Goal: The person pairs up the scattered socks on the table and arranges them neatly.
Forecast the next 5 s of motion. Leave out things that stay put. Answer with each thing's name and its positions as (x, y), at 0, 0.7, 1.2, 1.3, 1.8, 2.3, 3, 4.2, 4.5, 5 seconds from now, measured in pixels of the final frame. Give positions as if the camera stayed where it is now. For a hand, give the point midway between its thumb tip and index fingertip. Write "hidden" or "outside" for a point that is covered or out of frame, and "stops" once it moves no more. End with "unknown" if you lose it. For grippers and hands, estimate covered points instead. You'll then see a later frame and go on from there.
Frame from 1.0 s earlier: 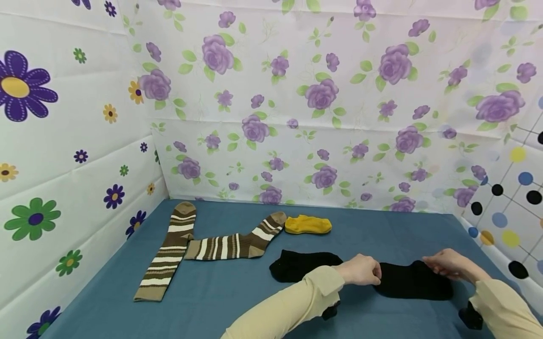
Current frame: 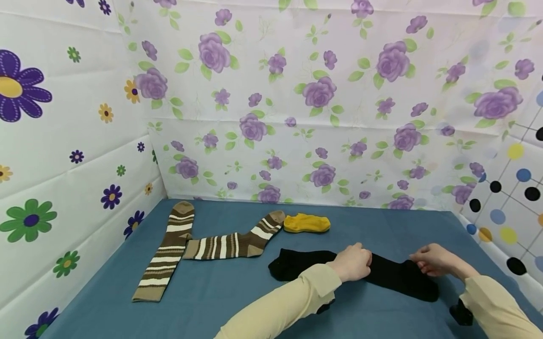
black ankle sock: (399, 276) (395, 277) (390, 278) (390, 279) (380, 267) (381, 267) (376, 260) (385, 255) (380, 244) (379, 235)
left hand: (362, 265) (360, 268) (364, 264) (372, 269) (399, 295) (401, 300) (393, 284) (374, 247) (369, 234) (366, 222)
right hand: (403, 258) (404, 263) (399, 265) (399, 263) (399, 258) (399, 258) (391, 252) (384, 254) (380, 257) (370, 248)

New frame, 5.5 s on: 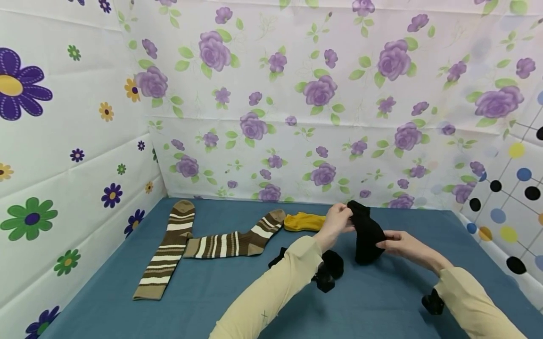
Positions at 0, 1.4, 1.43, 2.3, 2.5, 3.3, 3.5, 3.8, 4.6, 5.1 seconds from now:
black ankle sock: (367, 234) (353, 240) (353, 240) (350, 235) (348, 234) (332, 230) (330, 233) (324, 237) (314, 247) (311, 253)
left hand: (346, 211) (328, 211) (329, 211) (330, 210) (328, 207) (308, 211) (303, 214) (295, 220) (284, 231) (279, 242)
right hand: (371, 241) (363, 232) (363, 232) (357, 235) (352, 238) (351, 233) (350, 229) (344, 228) (333, 232) (328, 235)

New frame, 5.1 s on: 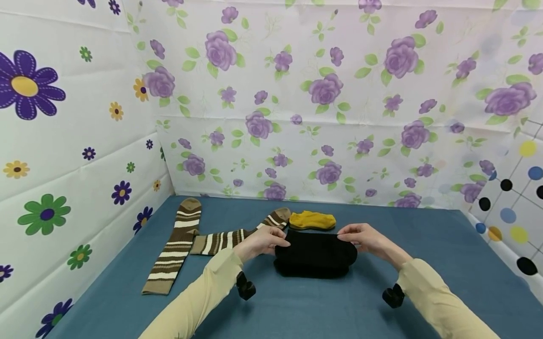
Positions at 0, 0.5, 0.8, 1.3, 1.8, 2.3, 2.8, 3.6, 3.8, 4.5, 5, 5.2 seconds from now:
black ankle sock: (316, 251) (313, 256) (312, 259) (313, 260) (313, 263) (313, 263) (313, 263) (312, 262) (313, 261) (313, 254) (313, 250) (313, 248)
left hand: (284, 240) (282, 245) (282, 247) (282, 248) (282, 242) (296, 245) (298, 256) (296, 263) (296, 262) (297, 255) (298, 250) (298, 248)
right hand: (334, 234) (330, 238) (329, 241) (329, 245) (331, 237) (324, 243) (321, 257) (321, 265) (321, 264) (321, 257) (321, 252) (320, 250)

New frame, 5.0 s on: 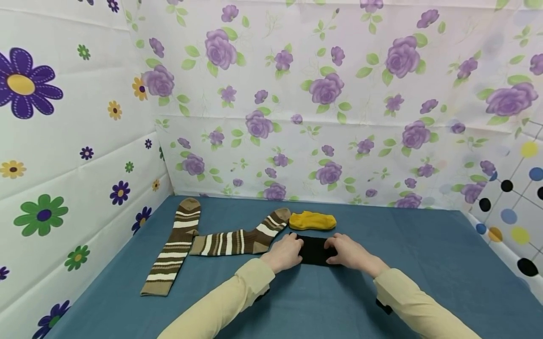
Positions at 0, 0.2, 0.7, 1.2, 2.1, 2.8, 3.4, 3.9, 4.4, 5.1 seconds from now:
black ankle sock: (313, 250) (313, 249) (313, 245) (313, 243) (306, 245) stops
left hand: (298, 250) (298, 248) (298, 247) (297, 247) (286, 245) (266, 231) (237, 232) (220, 234) (208, 233) (203, 236)
right hand: (321, 253) (321, 251) (320, 246) (320, 244) (319, 245) (307, 224) (294, 217) (288, 211) (286, 207) (280, 207)

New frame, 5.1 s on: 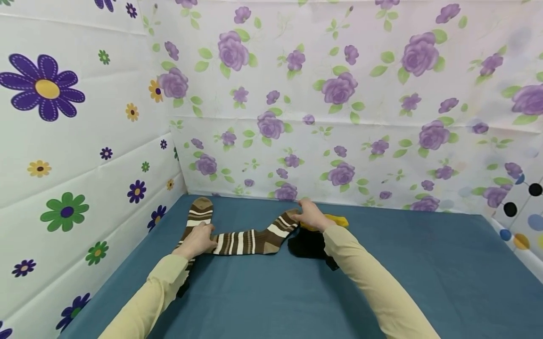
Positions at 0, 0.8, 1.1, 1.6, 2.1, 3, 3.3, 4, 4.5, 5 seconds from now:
brown and white striped sock: (255, 242) (256, 240) (255, 240) (254, 240) (253, 240) (260, 242) (258, 244) (263, 242) (272, 234) (283, 233)
left hand: (214, 235) (216, 238) (217, 238) (216, 240) (216, 241) (214, 233) (209, 231) (208, 220) (213, 213) (220, 209)
right hand: (290, 208) (292, 210) (290, 211) (286, 210) (284, 215) (284, 205) (287, 205) (293, 203) (298, 196) (307, 195)

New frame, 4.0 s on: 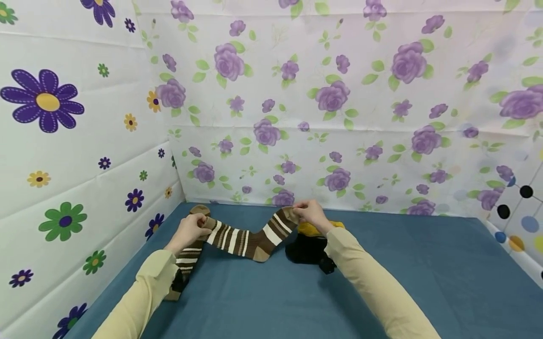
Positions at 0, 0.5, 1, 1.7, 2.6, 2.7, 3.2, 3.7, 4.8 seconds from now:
brown and white striped sock: (251, 244) (256, 236) (262, 233) (275, 234) (291, 238) (293, 238) (301, 241) (307, 248) (318, 266)
left hand: (206, 226) (211, 219) (218, 215) (230, 213) (245, 214) (246, 214) (254, 215) (259, 222) (265, 238)
right hand: (290, 208) (295, 201) (303, 200) (319, 201) (337, 206) (339, 206) (351, 209) (359, 214) (370, 228)

